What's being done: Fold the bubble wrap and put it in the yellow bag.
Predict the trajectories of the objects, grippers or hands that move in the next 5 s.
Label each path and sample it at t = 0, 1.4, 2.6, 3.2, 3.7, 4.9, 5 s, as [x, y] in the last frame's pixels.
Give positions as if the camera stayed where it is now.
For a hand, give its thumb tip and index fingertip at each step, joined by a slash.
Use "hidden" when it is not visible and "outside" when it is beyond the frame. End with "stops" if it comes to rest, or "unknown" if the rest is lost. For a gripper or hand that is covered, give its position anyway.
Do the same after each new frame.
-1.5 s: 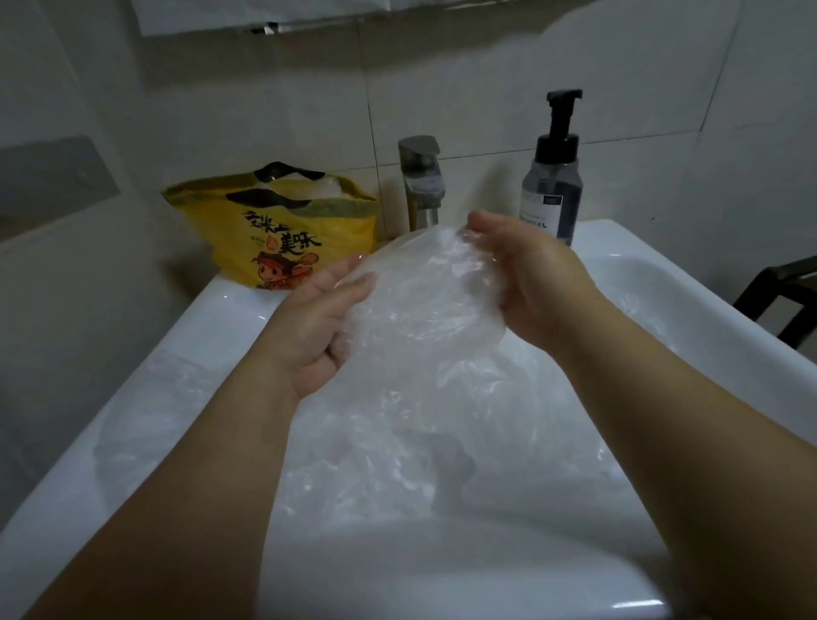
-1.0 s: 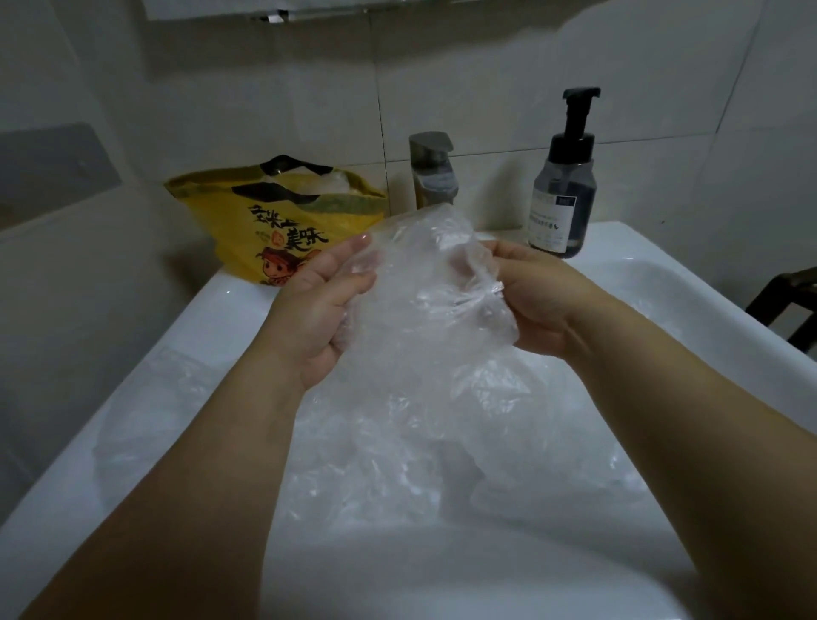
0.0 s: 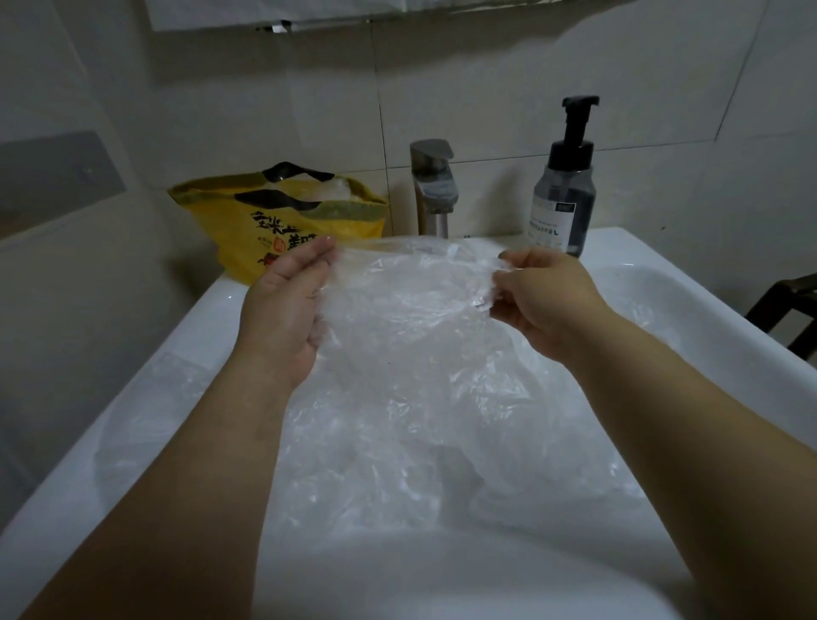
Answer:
clear plastic wrap: [411, 307] [425, 297] [400, 305] [392, 313] [411, 265] [411, 279] [413, 286]
left hand: [333, 258]/[336, 233] [372, 270]/[384, 282] [359, 260]/[373, 248] [366, 261]/[383, 248] [333, 235]/[357, 252] [342, 244]/[338, 226] [357, 282]/[344, 236]
right hand: [491, 280]/[487, 257] [473, 269]/[467, 273] [433, 286]/[447, 239] [406, 315]/[392, 299] [460, 235]/[438, 245] [462, 280]/[467, 223] [466, 283]/[471, 224]

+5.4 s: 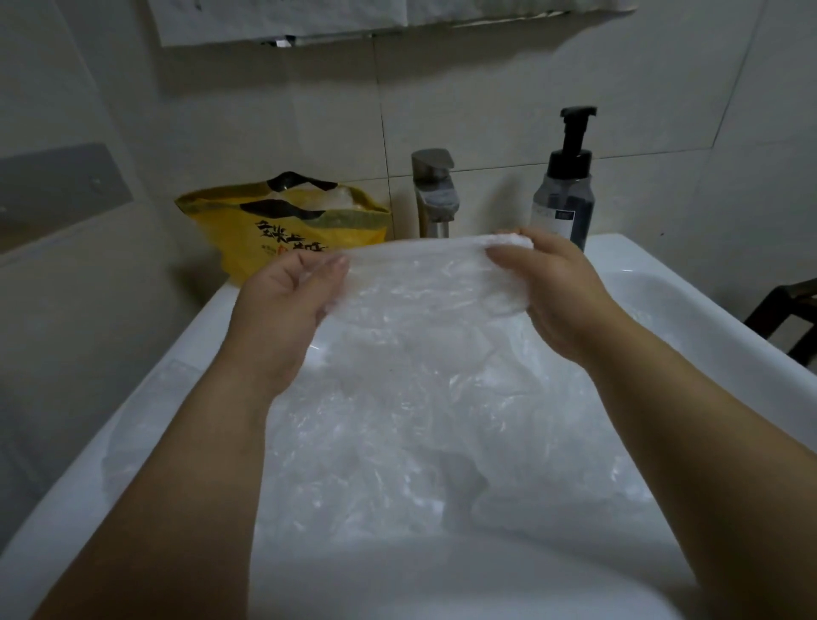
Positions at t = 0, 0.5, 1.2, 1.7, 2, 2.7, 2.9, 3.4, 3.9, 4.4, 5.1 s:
clear plastic wrap: [428, 284] [437, 299] [457, 257] [466, 263] [488, 274] [419, 337] [390, 319] [393, 285] [427, 284] [429, 309] [431, 349]
left hand: [343, 257]/[348, 257] [368, 259]/[358, 246] [414, 279]/[433, 284] [454, 343]/[458, 331] [460, 355]/[461, 351] [413, 280]/[437, 292] [381, 293]/[391, 292] [398, 305]/[401, 279] [413, 300]/[439, 274] [427, 346]/[437, 311] [406, 372]/[441, 340]
right hand: [480, 244]/[476, 251] [475, 246]/[472, 238] [459, 256]/[449, 239] [403, 298]/[385, 321] [496, 211]/[472, 219] [417, 336]/[412, 350] [431, 307]/[415, 269] [398, 292]/[397, 325] [416, 299]/[409, 294] [435, 290]/[459, 237] [428, 354]/[409, 302]

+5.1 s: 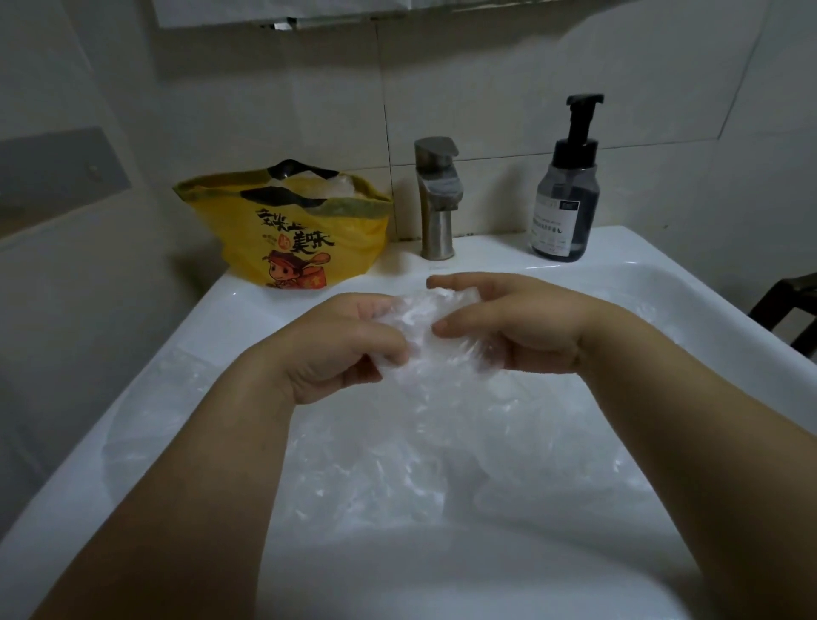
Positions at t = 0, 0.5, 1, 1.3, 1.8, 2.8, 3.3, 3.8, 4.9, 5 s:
clear plastic wrap: [434, 339] [431, 284] [440, 291] [436, 297] [435, 272] [455, 284] [429, 264] [422, 266] [426, 277] [426, 272]
left hand: [409, 361]/[445, 330] [415, 295]/[427, 277] [389, 289]/[412, 276] [366, 262]/[409, 278] [414, 283]/[400, 243] [454, 314]/[453, 310] [394, 257]/[408, 252] [400, 264]/[363, 224] [399, 271]/[399, 264] [399, 267]/[403, 269]
right hand: [432, 343]/[412, 292] [446, 287]/[422, 269] [478, 295]/[451, 283] [478, 282]/[450, 295] [452, 261]/[448, 244] [440, 242]/[415, 262] [461, 249]/[454, 244] [450, 245]/[453, 180] [439, 275]/[438, 268] [446, 269]/[447, 268]

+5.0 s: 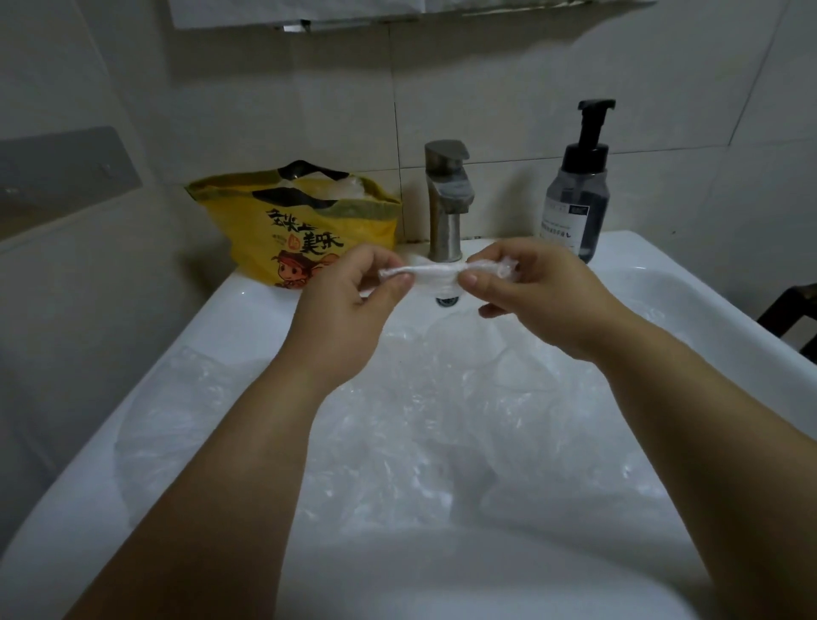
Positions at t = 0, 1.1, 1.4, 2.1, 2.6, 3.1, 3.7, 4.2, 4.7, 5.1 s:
clear plastic wrap: [438, 275] [441, 306] [436, 289] [323, 145] hidden hidden hidden hidden hidden hidden
clear plastic wrap: hidden hidden hidden hidden hidden hidden hidden [476, 301] [432, 282] [434, 280]
left hand: [411, 269]/[415, 272] [441, 309]/[448, 309] [412, 289]/[416, 289] [233, 172]/[237, 166] [236, 203]/[241, 195] [244, 199]/[233, 173] [412, 277]/[413, 259] [448, 264]/[445, 261] [370, 244]/[400, 253] [392, 255]/[445, 257]
right hand: [458, 272]/[459, 270] [446, 301]/[432, 301] [459, 285]/[446, 289] [349, 134]/[350, 119] [285, 192]/[284, 196] [292, 121]/[311, 147] [421, 332]/[440, 269] [522, 215]/[508, 229] [434, 287]/[483, 226] [405, 330]/[415, 287]

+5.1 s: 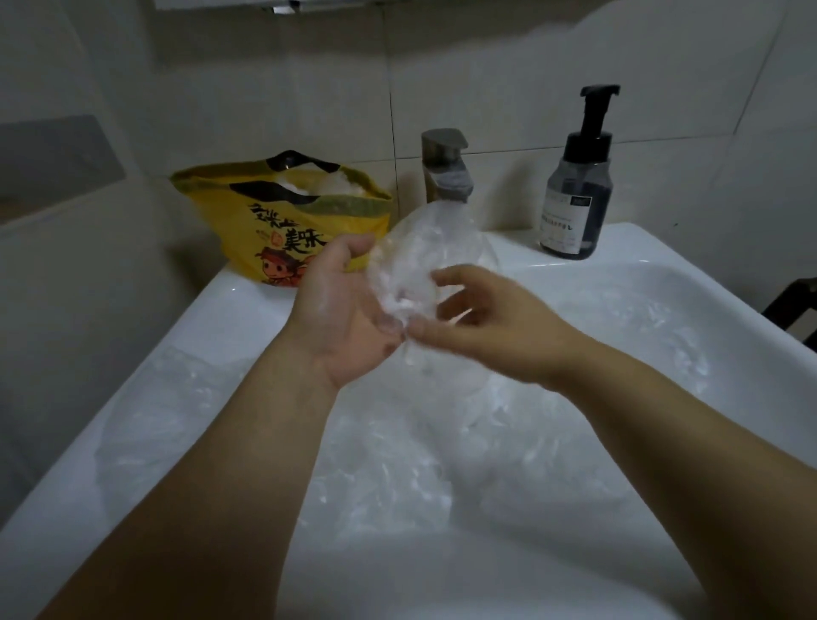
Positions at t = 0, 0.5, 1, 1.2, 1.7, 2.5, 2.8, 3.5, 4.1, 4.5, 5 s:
clear plastic wrap: [431, 275] [436, 319] [433, 325] [413, 326] [463, 318] [446, 264] [439, 300] [456, 278] [440, 292] [453, 265] [471, 283]
left hand: [388, 249]/[443, 250] [386, 231]/[372, 233] [409, 258]/[406, 261] [415, 260]/[412, 260] [441, 290]/[425, 275] [389, 253]/[397, 248] [406, 277]/[415, 240] [373, 251]/[381, 220] [368, 262]/[369, 255] [360, 254]/[368, 259] [437, 325]/[430, 310]
right hand: [401, 328]/[411, 282] [465, 278]/[459, 299] [480, 222]/[483, 248] [432, 312]/[444, 291] [502, 242]/[514, 242] [503, 264]/[484, 224] [511, 217]/[441, 267] [510, 239]/[509, 213] [506, 258]/[499, 255] [533, 216]/[524, 216] [521, 209]/[499, 219]

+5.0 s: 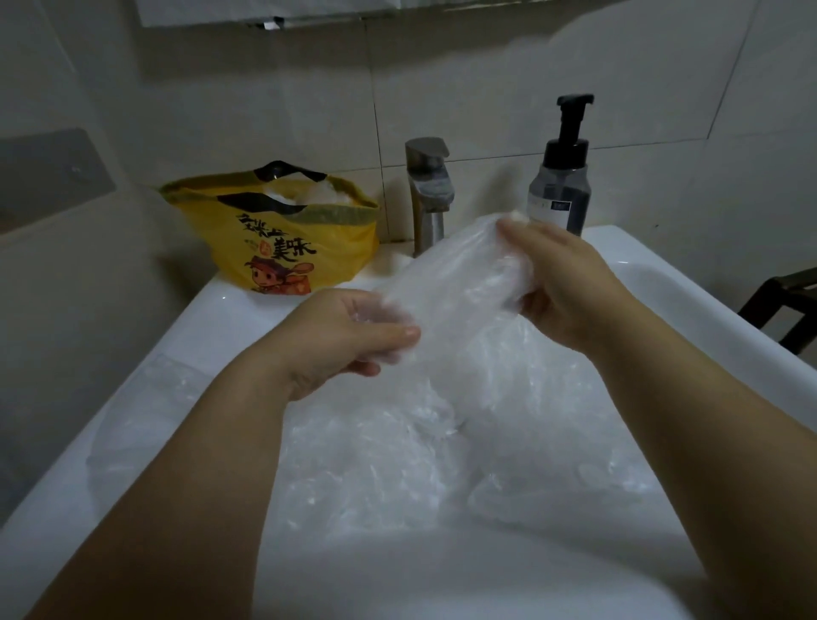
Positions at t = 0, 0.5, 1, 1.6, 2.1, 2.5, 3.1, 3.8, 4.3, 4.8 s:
clear plastic wrap: [453, 288] [458, 249] [477, 227] [477, 276] [422, 294] [403, 307] [381, 301] [424, 286] [422, 332] [430, 290]
left hand: [420, 328]/[414, 314] [403, 269]/[401, 266] [454, 328]/[460, 316] [421, 280]/[447, 320] [423, 295]/[431, 290] [404, 272]/[419, 285] [399, 304]/[399, 307] [422, 311]/[442, 296] [424, 305]/[429, 282] [398, 287]/[410, 277]
right hand: [499, 215]/[479, 225] [463, 259]/[457, 241] [402, 281]/[382, 304] [492, 216]/[469, 227] [424, 262]/[391, 294] [395, 324]/[378, 330] [391, 324]/[378, 317] [424, 283]/[425, 287] [411, 321]/[419, 283] [440, 289]/[428, 280]

